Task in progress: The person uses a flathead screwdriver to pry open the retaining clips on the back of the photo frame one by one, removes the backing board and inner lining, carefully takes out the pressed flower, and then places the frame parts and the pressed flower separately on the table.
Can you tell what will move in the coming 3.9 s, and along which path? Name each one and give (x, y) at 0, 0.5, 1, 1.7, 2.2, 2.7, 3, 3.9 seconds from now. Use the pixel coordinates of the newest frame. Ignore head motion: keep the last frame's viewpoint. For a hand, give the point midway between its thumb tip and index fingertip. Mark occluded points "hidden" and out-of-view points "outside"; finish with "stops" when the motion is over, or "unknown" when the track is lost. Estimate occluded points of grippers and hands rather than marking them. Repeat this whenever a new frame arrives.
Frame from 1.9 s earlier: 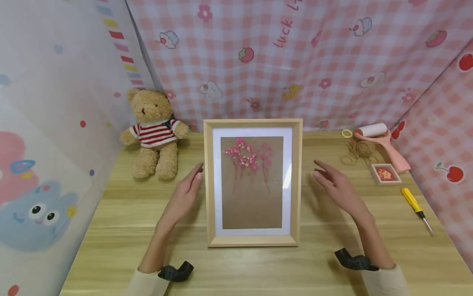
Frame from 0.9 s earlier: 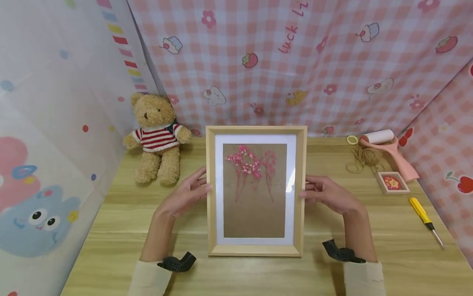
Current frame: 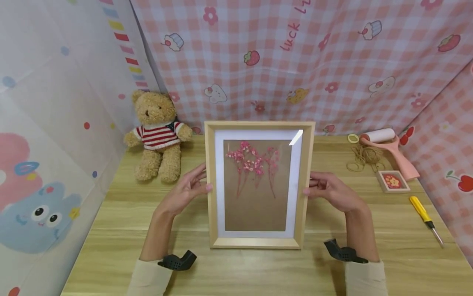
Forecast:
large wooden photo frame: (258, 185) (258, 181) (261, 175) (266, 170) (267, 189) (262, 195) (259, 198) (257, 200)
left hand: (212, 172) (212, 171) (213, 173) (214, 176) (205, 167) (202, 170) (207, 174) (219, 174)
right hand: (296, 185) (302, 188) (306, 186) (301, 175) unknown

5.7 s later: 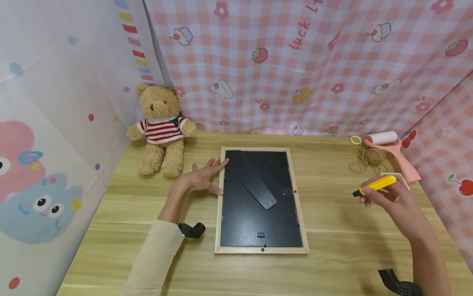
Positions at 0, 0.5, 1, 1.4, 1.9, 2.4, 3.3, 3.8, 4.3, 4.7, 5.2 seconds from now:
yellow-handled flathead screwdriver: (372, 187) (333, 185) (292, 182) (262, 178) (250, 179) (245, 176) (242, 174) (247, 175) (237, 172) (226, 170) (264, 156)
right hand: (357, 186) (321, 181) (283, 179) (253, 178) (242, 178) (236, 177) (234, 176) (237, 174) (229, 174) (222, 172) (253, 159)

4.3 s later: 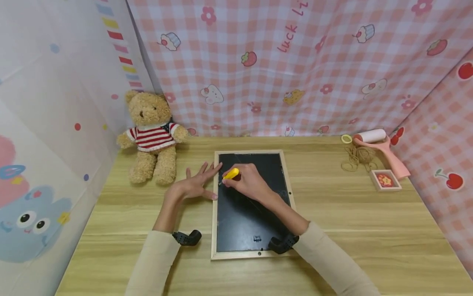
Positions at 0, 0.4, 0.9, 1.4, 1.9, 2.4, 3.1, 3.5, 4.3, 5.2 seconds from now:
large wooden photo frame: (253, 202) (253, 202) (253, 202) (253, 202) (254, 201) (256, 203) (260, 200) (260, 189) (263, 183) (264, 184)
yellow-handled flathead screwdriver: (230, 176) (219, 174) (257, 159) (288, 155) (284, 150) (292, 151) (321, 169) (328, 183) (329, 204) (327, 174)
left hand: (221, 178) (219, 179) (219, 178) (220, 198) (224, 231) (222, 229) (209, 205) (203, 178) (210, 159) (216, 182)
right hand: (223, 178) (216, 176) (246, 161) (276, 153) (274, 151) (281, 155) (306, 173) (314, 185) (315, 205) (317, 168)

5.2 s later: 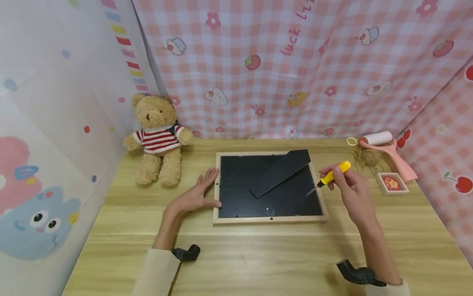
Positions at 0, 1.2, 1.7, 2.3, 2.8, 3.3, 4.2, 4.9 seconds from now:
yellow-handled flathead screwdriver: (331, 176) (254, 178) (249, 181) (243, 182) (236, 182) (242, 180) (231, 178) (217, 177)
right hand: (321, 170) (248, 176) (242, 179) (236, 181) (229, 182) (236, 178) (224, 179) (216, 178)

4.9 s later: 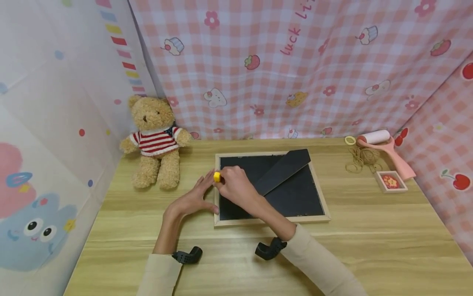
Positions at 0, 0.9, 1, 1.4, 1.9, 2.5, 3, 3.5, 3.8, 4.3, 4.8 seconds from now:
large wooden photo frame: (269, 187) (269, 187) (269, 187) (269, 186) (270, 189) (273, 197) (272, 200) (271, 202) (270, 205) stops
yellow-handled flathead screwdriver: (217, 178) (280, 150) (294, 144) (294, 146) (300, 153) (314, 171) (320, 187) (318, 206) (316, 216) (318, 187) (280, 165)
left hand: (220, 188) (219, 191) (218, 194) (220, 215) (212, 205) (217, 197) (227, 186) (229, 180) (229, 179) (232, 189) (233, 190)
right hand: (216, 180) (269, 150) (280, 147) (282, 149) (289, 159) (302, 175) (310, 193) (310, 211) (309, 221) (302, 183) (272, 164)

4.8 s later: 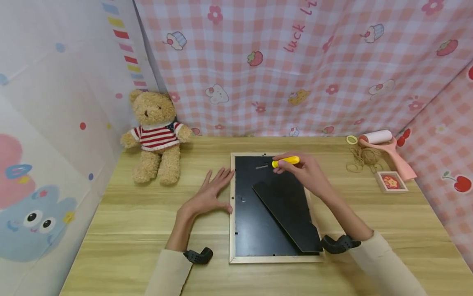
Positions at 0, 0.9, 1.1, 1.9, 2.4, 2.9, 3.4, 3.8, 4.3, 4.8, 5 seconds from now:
yellow-handled flathead screwdriver: (281, 163) (257, 167) (255, 166) (257, 165) (251, 161) (238, 159) (248, 159) (269, 193) (269, 222) (265, 227) (265, 228)
left hand: (233, 187) (233, 186) (233, 186) (234, 187) (234, 187) (234, 187) (234, 187) (233, 200) (233, 214) unknown
right hand: (273, 162) (251, 167) (249, 167) (250, 165) (244, 164) (236, 164) (242, 163) (262, 193) (262, 221) (257, 225) (257, 226)

